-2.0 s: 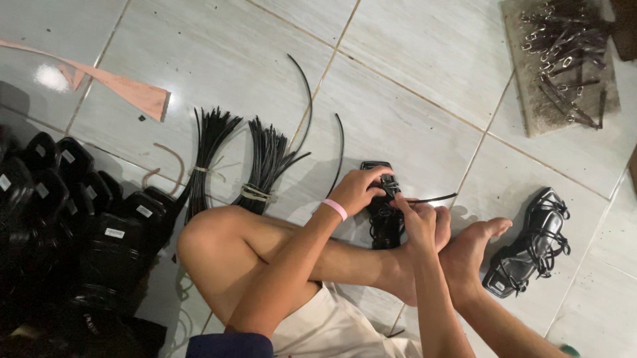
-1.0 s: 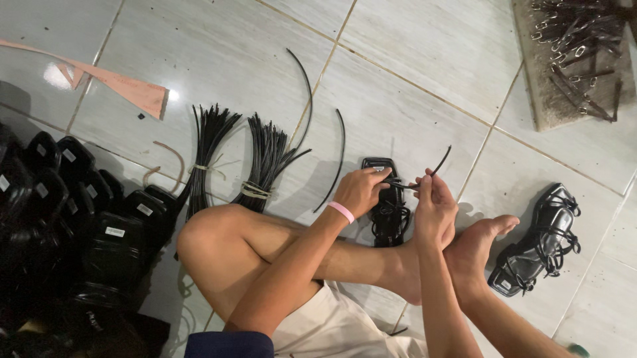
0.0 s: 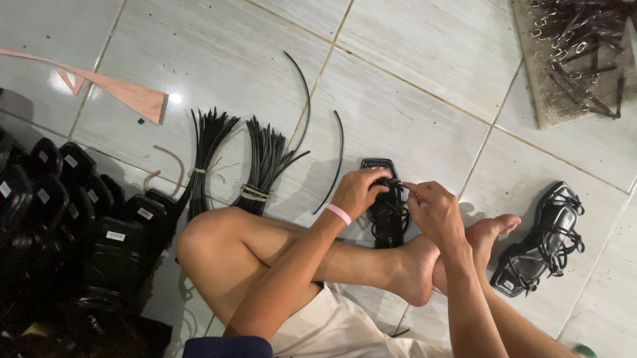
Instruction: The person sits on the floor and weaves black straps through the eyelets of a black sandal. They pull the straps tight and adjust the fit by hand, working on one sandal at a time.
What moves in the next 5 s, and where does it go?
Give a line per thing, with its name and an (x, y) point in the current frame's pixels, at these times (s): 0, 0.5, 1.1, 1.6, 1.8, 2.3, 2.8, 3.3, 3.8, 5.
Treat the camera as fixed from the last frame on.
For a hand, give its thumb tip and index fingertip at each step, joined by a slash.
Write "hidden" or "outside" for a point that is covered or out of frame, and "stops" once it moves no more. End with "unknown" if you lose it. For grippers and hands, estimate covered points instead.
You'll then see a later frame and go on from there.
thin black strap: (400, 185) (397, 181) (382, 180) (381, 184) (383, 177) (388, 175) (392, 180) (390, 176) (383, 174) (386, 180)
left hand: (386, 189)/(388, 174) (383, 181)/(385, 173) (370, 185)/(368, 180) (373, 191)/(368, 184) (383, 172)/(380, 168) (384, 172)/(378, 172) (384, 169)/(376, 171) (382, 168)/(375, 172) (378, 165)/(373, 169) (374, 182)/(385, 166)
right hand: (413, 196)/(406, 181) (400, 189)/(395, 170) (382, 190)/(381, 172) (385, 187)/(388, 174) (385, 187)/(388, 175) (394, 191)/(404, 170) (393, 185)/(395, 184) (389, 189)/(396, 178) (382, 177)/(387, 171) (391, 188)/(394, 181)

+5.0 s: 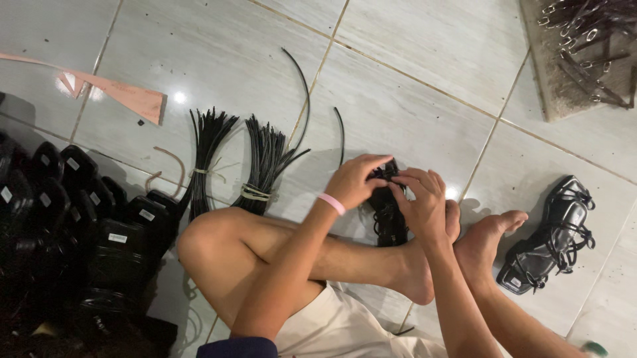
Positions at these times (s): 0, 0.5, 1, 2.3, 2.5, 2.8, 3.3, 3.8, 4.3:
left hand: (376, 180)/(387, 163) (371, 182)/(380, 184) (381, 186)/(387, 181) (382, 186)/(392, 178) (379, 181)/(379, 174) (370, 176)/(378, 175) (380, 176)/(382, 174) (369, 181)/(377, 176) (376, 181)/(383, 175)
right hand: (394, 186)/(397, 178) (389, 190)/(389, 164) stops

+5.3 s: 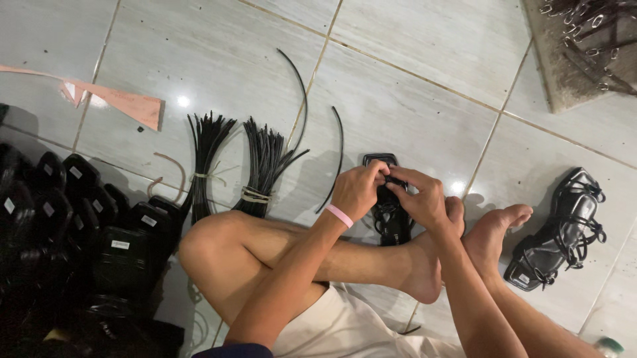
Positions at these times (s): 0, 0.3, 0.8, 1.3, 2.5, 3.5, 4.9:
right hand: (392, 184)/(393, 169) (400, 189)/(399, 163) (401, 181)/(400, 169) (403, 182)/(398, 170) (403, 170)/(399, 163) (405, 166)/(398, 161) (381, 175)/(388, 167)

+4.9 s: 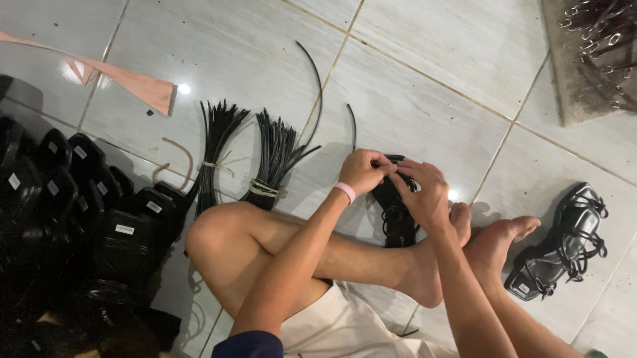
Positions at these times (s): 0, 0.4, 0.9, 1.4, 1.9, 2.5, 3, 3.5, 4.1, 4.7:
thin black strap: (395, 169) (396, 170) (397, 168) (396, 169) (399, 178) (401, 179) (401, 181) (403, 179) stops
left hand: (395, 167)/(390, 170) (393, 169)/(388, 169) (395, 163)/(388, 166) (394, 164)/(388, 160) (396, 178)/(402, 168) (399, 183)/(402, 168) (400, 179)/(404, 173) (400, 184)/(405, 168) (398, 174)/(402, 171) (395, 182)/(399, 169)
right hand: (393, 175)/(400, 168) (395, 181)/(402, 169) (395, 175)/(401, 169) (398, 187)/(405, 168) (409, 187)/(405, 179) (412, 186)/(407, 176) (419, 186)/(407, 181) (412, 194)/(407, 183) (413, 183)/(410, 181) (411, 179)/(408, 165)

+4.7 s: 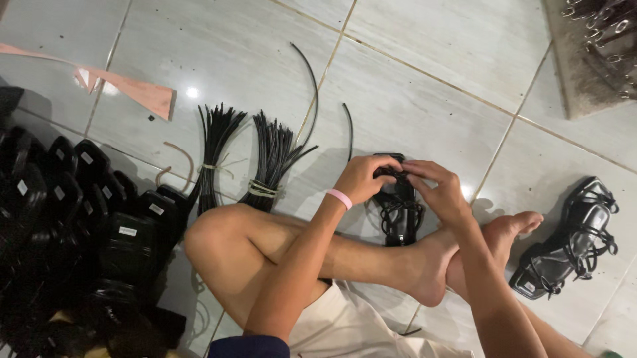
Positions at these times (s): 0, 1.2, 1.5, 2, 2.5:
left hand: (393, 181)/(398, 169) (384, 182)/(395, 155) (388, 189)/(401, 164) stops

